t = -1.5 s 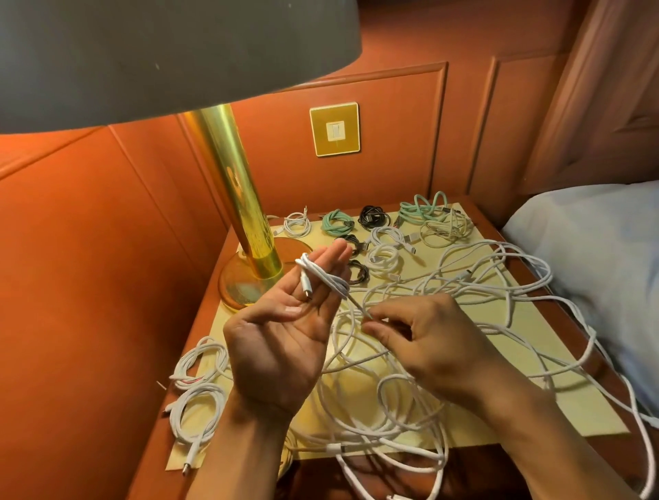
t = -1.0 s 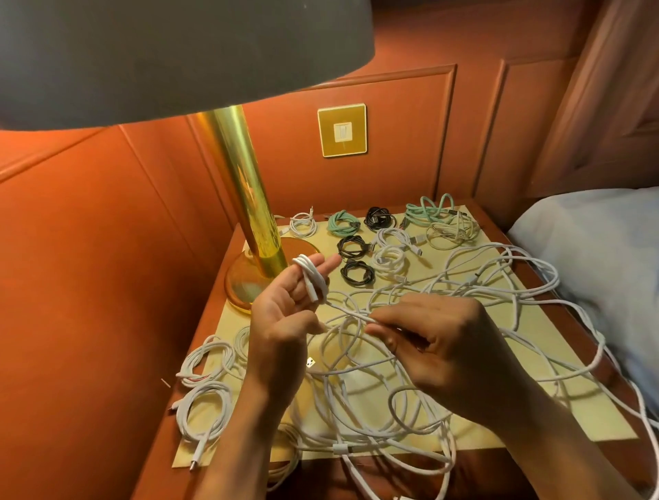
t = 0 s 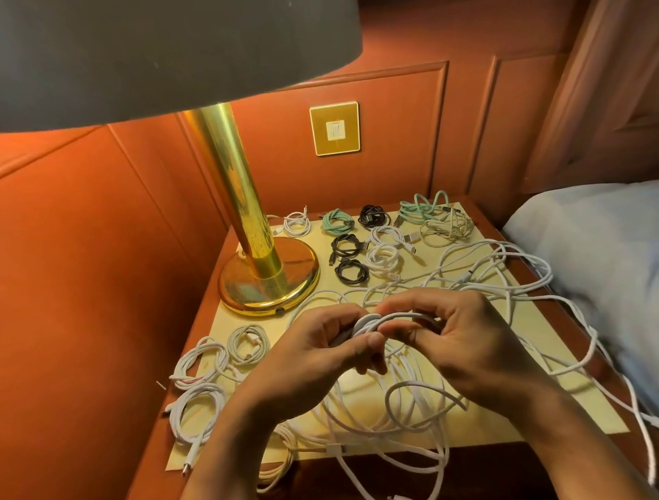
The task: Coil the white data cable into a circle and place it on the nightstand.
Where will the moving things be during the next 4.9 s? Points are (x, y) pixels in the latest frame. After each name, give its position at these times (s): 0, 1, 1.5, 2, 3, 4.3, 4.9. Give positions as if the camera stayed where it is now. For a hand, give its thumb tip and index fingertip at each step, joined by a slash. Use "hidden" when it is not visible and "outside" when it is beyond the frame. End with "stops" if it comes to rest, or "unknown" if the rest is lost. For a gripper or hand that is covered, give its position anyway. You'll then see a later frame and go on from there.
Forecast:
white data cable: (369, 324) (363, 320) (381, 314) (376, 326) (382, 330) (359, 299) (370, 300)
left hand: (381, 337)/(387, 344) (355, 306)/(336, 306) (369, 309)/(357, 297) (364, 323)/(377, 307) (367, 323)/(383, 315) (346, 289)/(353, 284) (351, 299)/(367, 304)
right hand: (386, 329)/(371, 309) (393, 305)/(387, 297) (401, 299)/(388, 296) (396, 307)/(379, 297) (401, 293)/(390, 290) (431, 268)/(426, 255) (419, 293)/(412, 285)

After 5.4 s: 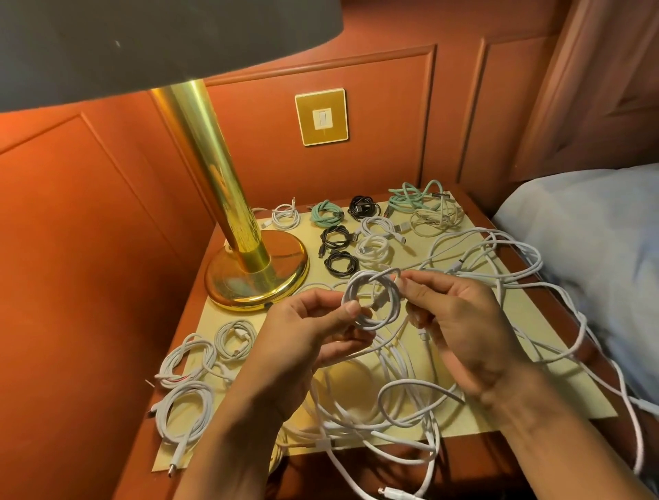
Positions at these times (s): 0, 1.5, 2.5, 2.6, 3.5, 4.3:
white data cable: (372, 299) (341, 291) (286, 291) (269, 296) (275, 314) (283, 316)
left hand: (356, 309)/(358, 307) (325, 297)/(331, 285) (265, 288)/(264, 283) (250, 294)/(248, 290) (256, 298)/(251, 299) (315, 351)/(317, 344)
right hand: (399, 286)/(390, 280) (379, 300)/(379, 296) (377, 299)/(372, 291) (367, 297)/(363, 285) (348, 329)/(338, 311) (380, 354)/(372, 340)

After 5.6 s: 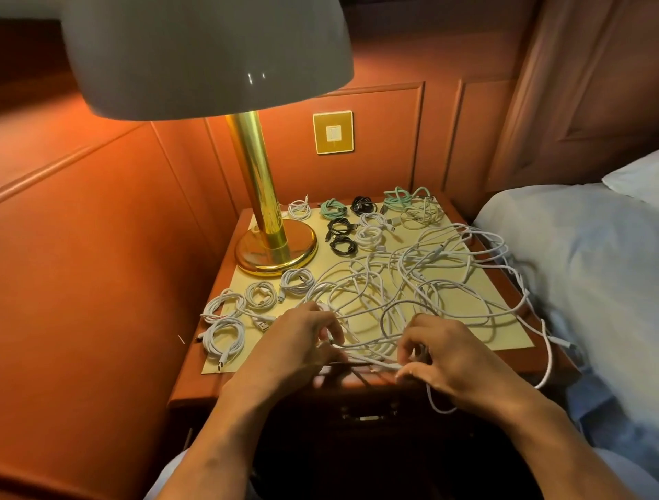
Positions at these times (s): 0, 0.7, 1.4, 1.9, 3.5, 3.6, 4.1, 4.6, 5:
white data cable: (396, 366) (402, 316) (367, 289) (363, 272) (411, 41) (394, 121) (381, 218) (346, 241) (386, 225)
left hand: (346, 350)/(343, 339) (340, 327)/(350, 321) (333, 281)/(347, 275) (348, 296)/(317, 224) (273, 135)/(269, 132) (235, 118)/(231, 116) (252, 204)/(254, 213) (259, 195)/(259, 181) (352, 262)/(371, 269)
right hand: (391, 376)/(402, 366) (393, 315)/(403, 320) (377, 305)/(381, 288) (391, 302)/(380, 287) (489, 90)/(476, 108) (479, 147)/(475, 167) (459, 227)/(456, 238) (409, 257)/(400, 250) (432, 175)/(433, 167)

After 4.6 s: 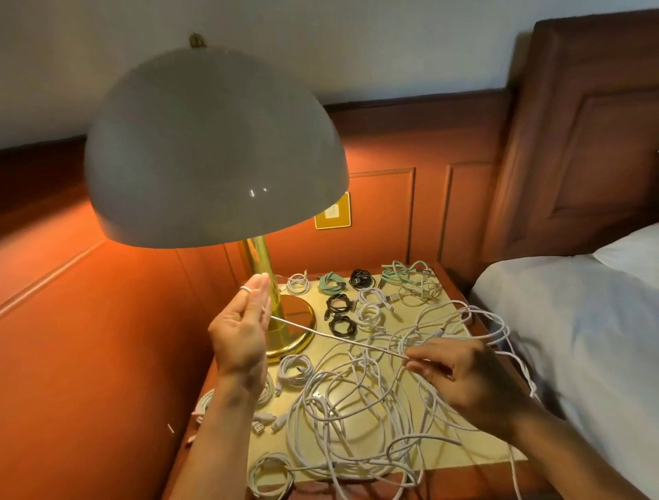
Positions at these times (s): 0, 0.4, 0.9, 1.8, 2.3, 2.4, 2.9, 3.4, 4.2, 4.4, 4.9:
white data cable: (345, 340) (383, 326) (378, 345) (341, 338) (377, 365) (380, 371) (350, 340) (321, 327) (371, 363) (382, 375) (349, 348)
left hand: (258, 293)/(259, 276) (351, 363)/(371, 370) (373, 371)/(387, 384) (333, 321)/(348, 307) (364, 359)/(392, 365) (363, 366)/(394, 375) (340, 330)/(377, 320) (303, 323)/(325, 306) (349, 331)/(391, 366) (360, 340)/(400, 385) (334, 323)/(381, 344)
right hand: (409, 366)/(399, 352) (427, 286)/(428, 276) (398, 306)/(401, 304) (398, 352)/(396, 344) (405, 333)/(405, 321) (403, 337)/(403, 322) (382, 357)/(375, 352) (362, 381)/(365, 385) (390, 350)/(390, 342) (393, 340)/(396, 326) (389, 349)/(380, 338)

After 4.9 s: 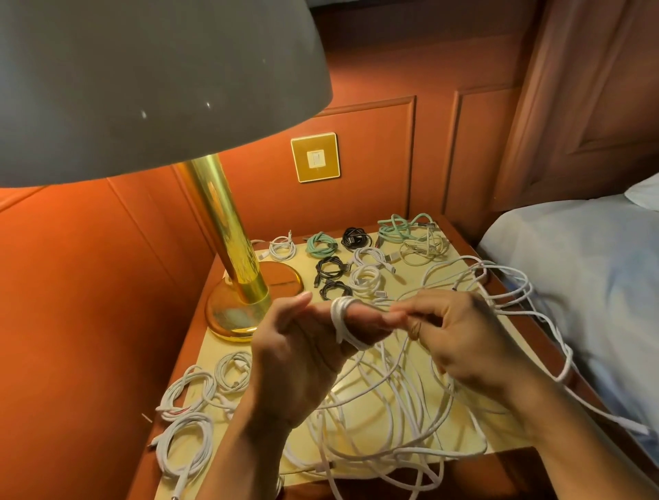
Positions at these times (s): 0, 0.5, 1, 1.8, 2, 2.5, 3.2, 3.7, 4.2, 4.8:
white data cable: (343, 321) (297, 289) (346, 322) (370, 305) (370, 307) (362, 316) (338, 310) (356, 318) (376, 326) (364, 316)
left hand: (320, 289)/(385, 314) (271, 287)/(308, 259) (325, 308)/(373, 308) (356, 297)/(370, 336) (354, 296)/(371, 333) (339, 292)/(358, 322) (310, 299)/(333, 307) (330, 312)/(351, 311) (348, 318)/(371, 324) (341, 310)/(362, 314)
right hand: (394, 318)/(382, 305) (373, 347)/(364, 347) (371, 351)/(370, 347) (402, 321)/(372, 307) (385, 326)/(368, 308) (373, 321)/(364, 304) (395, 339)/(384, 331) (420, 294)/(411, 280) (421, 297)/(404, 285) (397, 306)/(374, 311)

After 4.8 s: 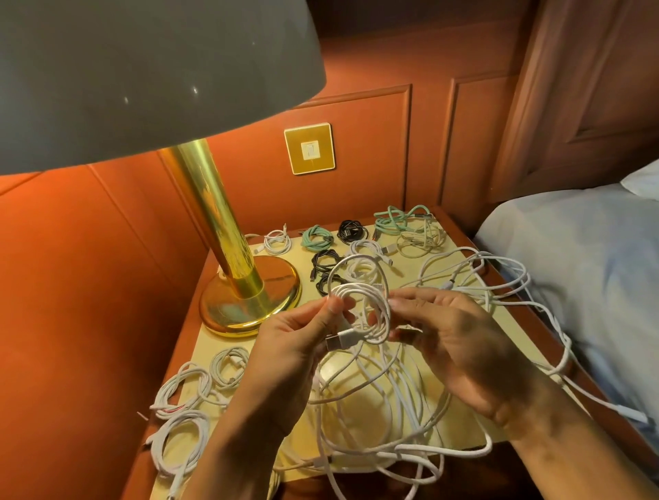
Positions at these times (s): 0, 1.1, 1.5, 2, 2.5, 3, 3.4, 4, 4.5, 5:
white data cable: (361, 309) (334, 299) (352, 295) (361, 295) (365, 296) (372, 312) (336, 299) (347, 301) (359, 313) (356, 326)
left hand: (338, 303)/(360, 307) (312, 292)/(329, 299) (333, 299)/(353, 297) (352, 301)/(369, 298) (355, 309)/(365, 304) (357, 320)/(366, 317) (317, 301)/(328, 301) (330, 316)/(340, 308) (351, 327)/(352, 307) (339, 320)/(349, 328)
right hand: (396, 298)/(372, 304) (448, 268)/(444, 257) (409, 294)/(410, 285) (390, 295)/(371, 300) (374, 294)/(359, 313) (378, 305)/(371, 329) (393, 299)/(380, 298) (402, 309)/(384, 299) (379, 302)/(375, 331) (392, 307)/(377, 308)

